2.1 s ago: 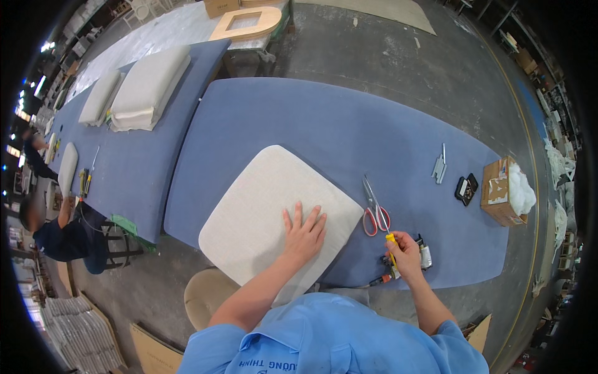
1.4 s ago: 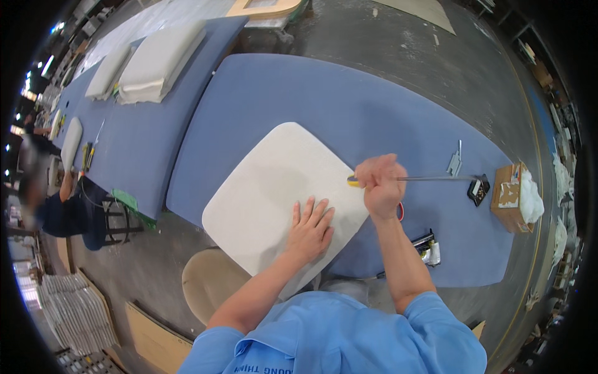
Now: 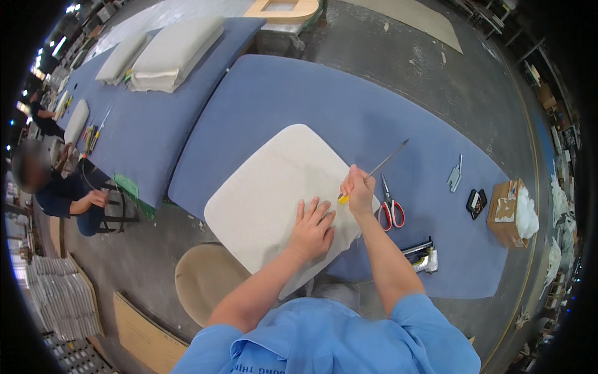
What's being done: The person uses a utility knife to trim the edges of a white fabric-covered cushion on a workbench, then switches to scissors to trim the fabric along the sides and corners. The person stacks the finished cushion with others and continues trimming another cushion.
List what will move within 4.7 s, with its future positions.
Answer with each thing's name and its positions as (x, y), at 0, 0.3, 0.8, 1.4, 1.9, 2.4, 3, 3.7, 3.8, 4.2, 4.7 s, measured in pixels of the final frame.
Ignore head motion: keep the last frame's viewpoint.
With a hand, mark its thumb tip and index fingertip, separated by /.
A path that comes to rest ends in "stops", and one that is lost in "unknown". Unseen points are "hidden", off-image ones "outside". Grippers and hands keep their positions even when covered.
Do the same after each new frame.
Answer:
white fabric seat cushion: (290, 204) (290, 204) (290, 204) (291, 202) (275, 191) (267, 194) stops
yellow-handled long screwdriver: (367, 177) (422, 214) (413, 242) (329, 265) (337, 256) (305, 227) (300, 219) (300, 214) (301, 214) stops
left hand: (332, 226)/(334, 209) (341, 211)/(336, 188) (337, 214)/(337, 192) (253, 261)/(238, 255) (235, 243)/(216, 241) (257, 230)/(239, 223) unknown
right hand: (353, 164)/(353, 181) (418, 194)/(410, 213) (414, 221)/(408, 231) (337, 282)/(331, 262) (352, 274)/(342, 255) (328, 236)/(315, 222) (325, 223)/(310, 215) (322, 216)/(307, 211) (322, 218)/(307, 213) (321, 219)/(308, 211) (323, 223)/(311, 216)

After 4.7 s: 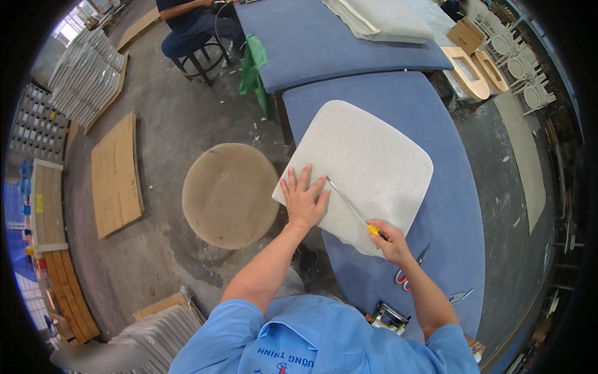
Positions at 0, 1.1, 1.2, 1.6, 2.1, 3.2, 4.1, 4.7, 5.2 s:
yellow-handled long screwdriver: (363, 218) (361, 223) (360, 227) (363, 219) (363, 221) (397, 306) (435, 309) (440, 312) (451, 308)
left hand: (328, 192)/(326, 177) (327, 191)/(324, 177) (326, 192)/(322, 177) (327, 192)/(323, 178) (327, 190)/(328, 174) (311, 191)/(309, 173) (377, 229)/(384, 208) (349, 198)/(353, 175) (327, 167)/(304, 132)
right hand: (371, 235)/(368, 222) (365, 238)/(363, 223) (368, 237)/(361, 227) (365, 233)/(366, 225) (361, 230)/(362, 226) (369, 308)/(371, 300) (399, 307)/(401, 302) (422, 309)/(430, 310) (387, 207)/(417, 206)

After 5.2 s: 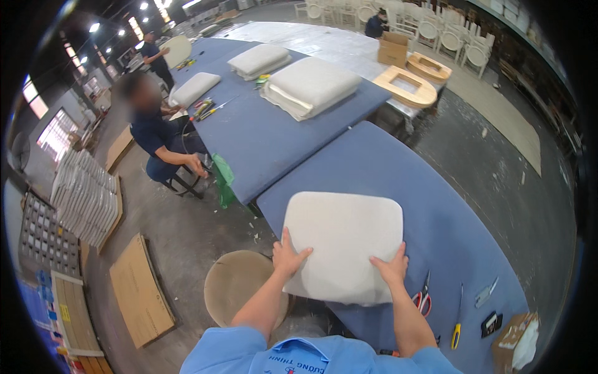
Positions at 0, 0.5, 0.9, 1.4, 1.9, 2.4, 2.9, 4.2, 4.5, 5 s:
white fabric seat cushion: (343, 245) (348, 244) (256, 322) outside hidden hidden hidden hidden hidden hidden
left hand: (312, 250)/(283, 228) (279, 246)/(283, 256) outside outside unknown
right hand: (376, 260)/(406, 244) (401, 235)/(403, 244) (353, 259)/(329, 256) outside outside unknown

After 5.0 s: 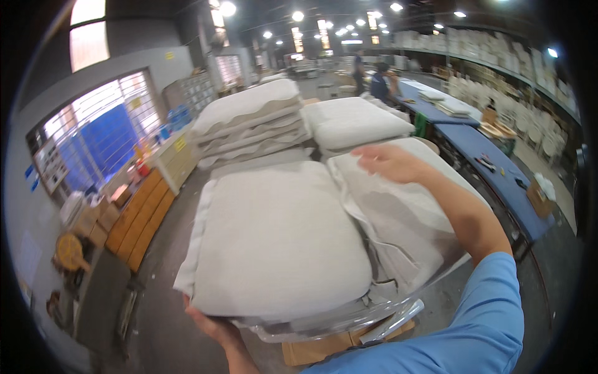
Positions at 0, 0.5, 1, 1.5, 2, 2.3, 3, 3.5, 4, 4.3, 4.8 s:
white fabric seat cushion: (276, 238) (284, 220) (284, 220) (284, 220) hidden hidden hidden hidden hidden hidden hidden
white fabric seat cushion: (453, 108) (453, 108) (453, 108) (453, 108) (453, 108) (453, 108) (453, 108) (453, 108) (453, 108) (462, 111) (469, 111)
left hand: (186, 309)/(196, 284) (182, 311)/(192, 277) (326, 305)/(296, 294) (417, 278)/(409, 286) (440, 222)/(435, 228) (446, 194)/(443, 198) (422, 152)/(422, 155) (448, 136)/(448, 140) (460, 117)/(456, 114) (459, 117)/(457, 116) (473, 120)/(470, 119)
right hand: (368, 162)/(365, 158) (487, 183)/(467, 187) (496, 197)/(479, 200) (512, 240)/(509, 243) (504, 273)/(502, 278) (497, 216)/(496, 220) (485, 163)/(485, 164) (491, 162)/(493, 162) (495, 165)/(497, 166) stops

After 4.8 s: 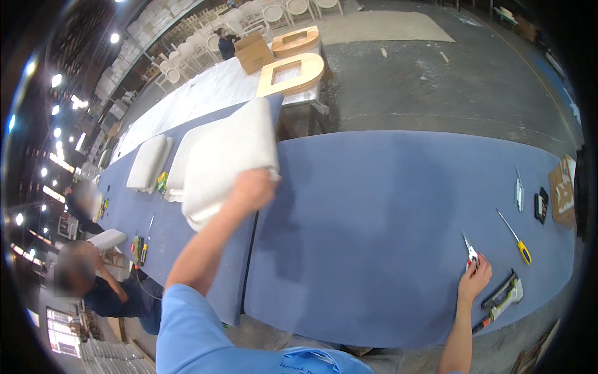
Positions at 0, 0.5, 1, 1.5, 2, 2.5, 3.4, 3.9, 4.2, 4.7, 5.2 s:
red and white scissors: (472, 254) (468, 280) (468, 280) (468, 280) (473, 256) (393, 330) (298, 344) (299, 342) (304, 339) (295, 349) outside
white fabric seat cushion: (229, 164) (343, 301) (348, 291) (356, 295) (335, 297) (302, 316) (291, 324) (289, 325) (289, 324) (285, 328) (313, 363)
left hand: (274, 184)/(263, 189) outside/(361, 373) (286, 303)/(288, 295) (287, 313)/(283, 300) (287, 319)/(285, 320) (295, 319)/(292, 320) (294, 318)/(292, 318) (292, 317)/(290, 317) (294, 319)/(291, 319) (289, 321)/(288, 324) (278, 331)/(277, 337)
right hand: (474, 260)/(481, 253) (454, 301)/(456, 293) (437, 282)/(431, 280) (436, 282)/(442, 276) (477, 261)/(481, 251) (403, 324)/(411, 297) (321, 335)/(324, 332) (320, 335)/(324, 328) (325, 334)/(328, 322) (321, 343)/(323, 334) outside/(334, 353)

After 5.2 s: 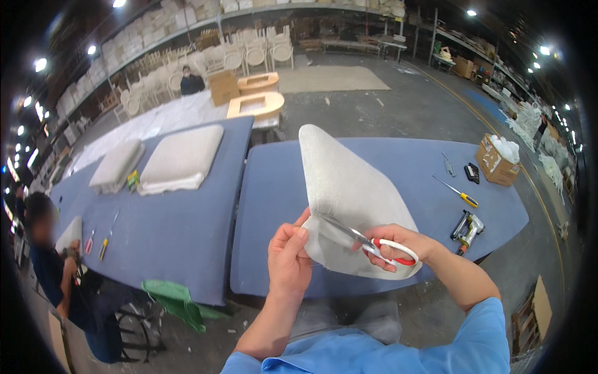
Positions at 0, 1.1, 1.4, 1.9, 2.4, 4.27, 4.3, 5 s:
red and white scissors: (370, 244) (418, 203) (422, 202) (418, 208) (417, 208) (435, 206) (435, 207) (441, 211)
white fabric seat cushion: (355, 201) (400, 173) (406, 170) (403, 171) (405, 170) (416, 170) stops
left hand: (300, 230)/(301, 236) (367, 163)/(363, 153) (370, 170)/(371, 162) (370, 186)/(370, 180) (364, 184)/(361, 185) (386, 180)/(388, 176) (390, 183)/(391, 176) (403, 193)/(410, 187)
right hand: (375, 251)/(355, 252) (414, 213)/(389, 203) (417, 216)/(396, 208) (414, 225)/(391, 210) (420, 224)/(388, 210) (450, 214)/(402, 214) (450, 214)/(402, 214) (458, 216)/(409, 219)

